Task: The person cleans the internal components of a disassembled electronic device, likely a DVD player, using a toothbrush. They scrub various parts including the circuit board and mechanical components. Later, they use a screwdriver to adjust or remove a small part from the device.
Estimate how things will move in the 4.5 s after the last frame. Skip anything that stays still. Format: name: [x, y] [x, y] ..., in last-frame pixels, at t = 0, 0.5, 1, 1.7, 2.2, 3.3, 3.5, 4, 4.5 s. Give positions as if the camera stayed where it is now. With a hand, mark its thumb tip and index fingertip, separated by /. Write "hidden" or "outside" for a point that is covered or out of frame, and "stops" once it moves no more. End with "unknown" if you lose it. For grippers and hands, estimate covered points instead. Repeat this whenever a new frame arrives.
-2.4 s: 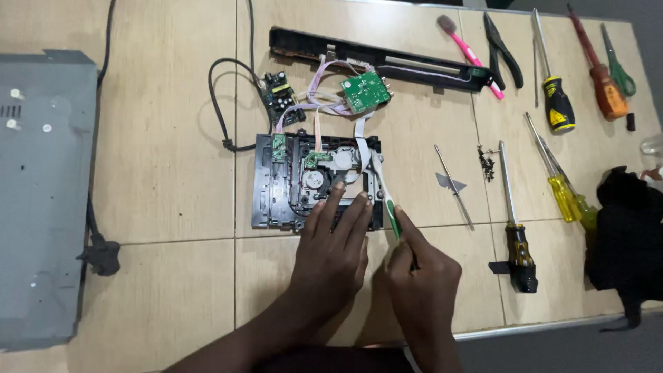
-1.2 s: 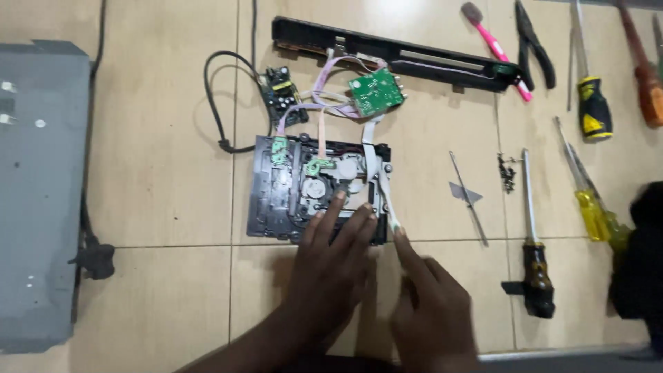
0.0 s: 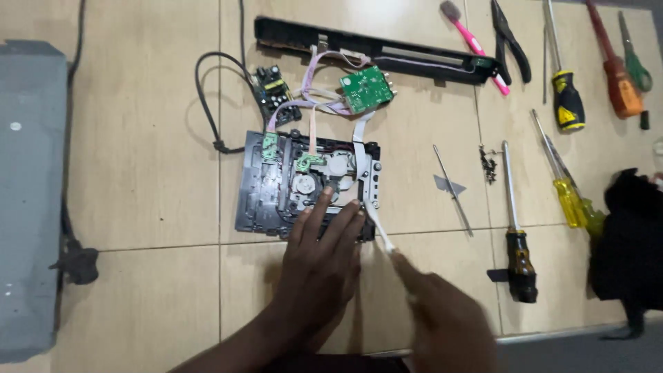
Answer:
green and white toothbrush: [390, 249] [403, 226] [407, 221] [404, 277] [405, 273] [372, 272] [367, 271] [367, 271] [356, 261]
left hand: [356, 249]/[362, 215] [361, 252]/[371, 210] [367, 245]/[372, 212] [338, 275]/[355, 246] [336, 277]/[355, 243] [322, 247]/[296, 207] [337, 240]/[321, 216] [343, 238]/[332, 213] [336, 233]/[334, 209]
right hand: [416, 300]/[395, 252] [414, 249]/[407, 224] [421, 241]/[412, 219] [427, 307]/[417, 284] [429, 303]/[417, 279] [377, 309]/[377, 276] [377, 310]/[375, 278] [376, 300]/[372, 277] [359, 300]/[358, 269]

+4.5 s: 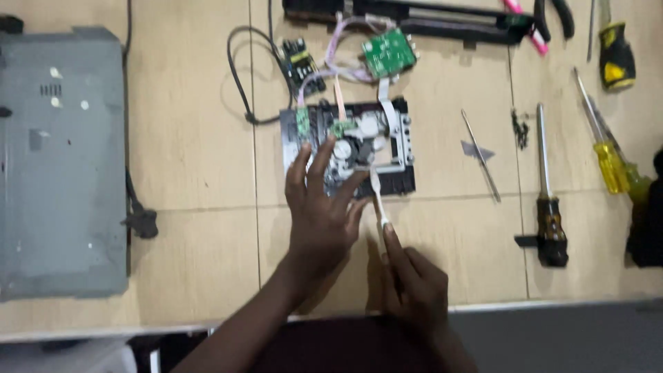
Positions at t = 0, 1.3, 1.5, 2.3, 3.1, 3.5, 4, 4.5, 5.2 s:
green and white toothbrush: [385, 223] [390, 233] [406, 218] [398, 224] [402, 231] [410, 212] [400, 221] [398, 227] [449, 201]
left hand: [367, 197]/[365, 173] [369, 197]/[364, 176] [370, 196]/[363, 177] [377, 194]/[375, 178] [376, 194]/[376, 181] [381, 199]/[378, 178] [380, 197]/[388, 180] [384, 196]/[390, 178] [387, 197]/[391, 181]
right hand: [389, 259]/[388, 230] [394, 280]/[392, 237] [406, 249]/[409, 218] [401, 274]/[402, 231] [411, 286]/[406, 239] [408, 253]/[411, 219] [392, 268]/[399, 227] [396, 281]/[395, 234] [484, 211]/[460, 194]

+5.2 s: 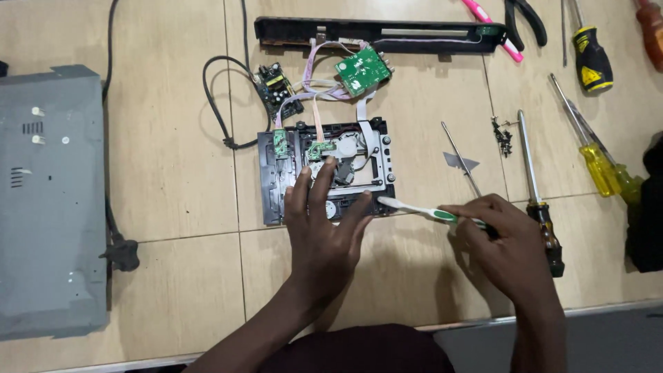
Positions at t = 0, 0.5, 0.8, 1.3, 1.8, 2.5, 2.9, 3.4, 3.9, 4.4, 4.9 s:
green and white toothbrush: [433, 213] [431, 210] [442, 200] [411, 243] [403, 231] [410, 235] [391, 239] [369, 243] [358, 245] stops
left hand: [368, 213]/[370, 197] [365, 212]/[366, 195] [363, 212]/[364, 194] [366, 209]/[373, 195] [359, 208]/[369, 195] [314, 229]/[273, 198] [319, 225]/[300, 210] [321, 222]/[317, 202] [320, 220]/[307, 202] stops
right hand: [468, 222]/[443, 206] [467, 215]/[443, 199] [469, 215]/[459, 187] [439, 305]/[420, 248] [416, 276]/[406, 232] [436, 255]/[430, 247] [399, 260]/[404, 245] [383, 262]/[385, 241] [377, 262]/[374, 244] stops

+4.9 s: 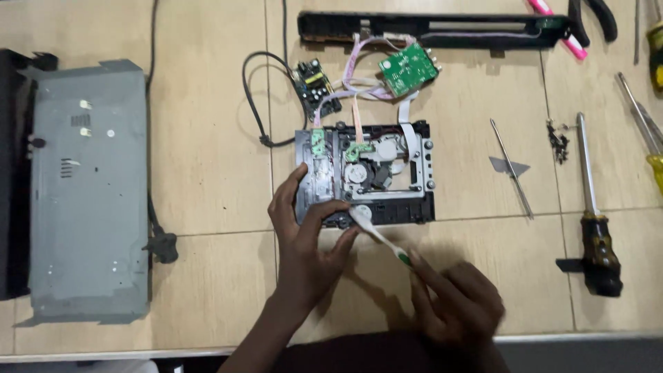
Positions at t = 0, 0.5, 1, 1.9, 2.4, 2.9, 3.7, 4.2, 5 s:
green and white toothbrush: [397, 252] [390, 241] [393, 243] [399, 249] [394, 241] [401, 238] [405, 245] [392, 245] [387, 212]
left hand: [357, 224]/[345, 207] [358, 223]/[344, 207] [357, 224]/[342, 211] [352, 221]/[342, 213] [351, 221]/[344, 214] [354, 222]/[343, 214] [358, 225]/[343, 215] [355, 225]/[344, 215] [372, 226]/[330, 176]
right hand: [416, 269]/[417, 255] [404, 258]/[405, 243] [408, 261]/[409, 245] [413, 267]/[415, 253] [407, 257]/[410, 241] [418, 255]/[418, 243] [421, 266]/[422, 255] [408, 265]/[410, 250] [406, 237]/[403, 215]

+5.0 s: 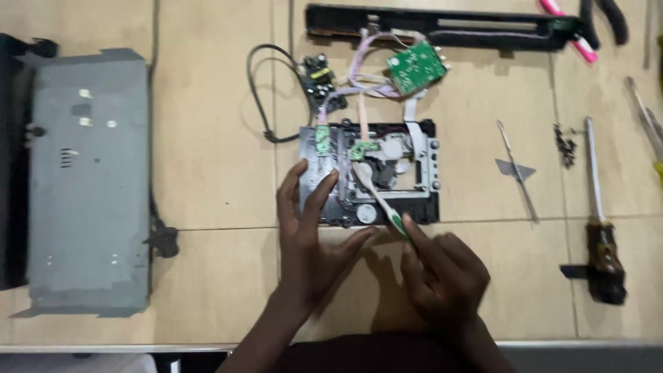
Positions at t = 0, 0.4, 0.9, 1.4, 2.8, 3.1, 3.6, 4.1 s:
green and white toothbrush: [392, 213] [392, 212] [386, 207] [399, 210] [382, 211] [387, 200] [395, 201] [383, 212]
left hand: [376, 227]/[335, 176] [365, 222]/[305, 163] [363, 220]/[304, 162] [367, 219]/[305, 160] [366, 217]/[305, 160] [366, 220]/[302, 160] stops
right hand: [410, 240]/[408, 217] [417, 239]/[410, 221] [407, 235]/[403, 214] [418, 236]/[415, 216] [402, 237]/[398, 217] [407, 224]/[403, 206] [414, 230]/[412, 210] [407, 236]/[401, 216]

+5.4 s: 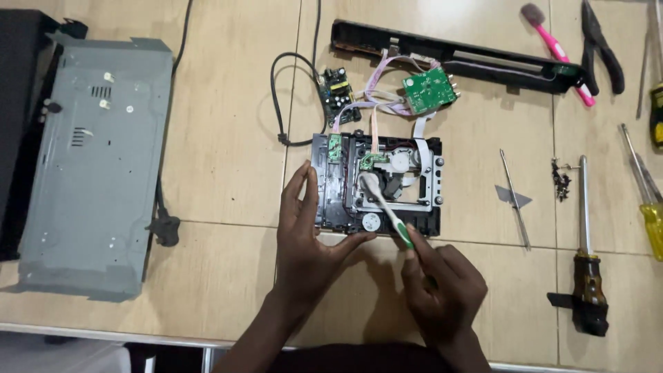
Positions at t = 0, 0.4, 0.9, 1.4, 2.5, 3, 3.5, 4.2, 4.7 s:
green and white toothbrush: [397, 222] [415, 239] [422, 214] [419, 209] [448, 224] [456, 222] [452, 202] [483, 195] [486, 185]
left hand: [373, 234]/[311, 166] [372, 240]/[312, 167] [344, 207]/[331, 174] [345, 194]/[329, 161] [326, 189]/[324, 157] [322, 188]/[324, 158] [326, 188]/[321, 157] [334, 183]/[320, 155] [347, 179]/[329, 151]
right hand: [414, 247]/[412, 226] [432, 264]/[428, 246] [436, 241]/[432, 219] [427, 229]/[429, 211] [461, 246]/[427, 268] [473, 240]/[434, 273] [462, 222]/[468, 213] [498, 228]/[478, 231] [494, 216]/[480, 223]

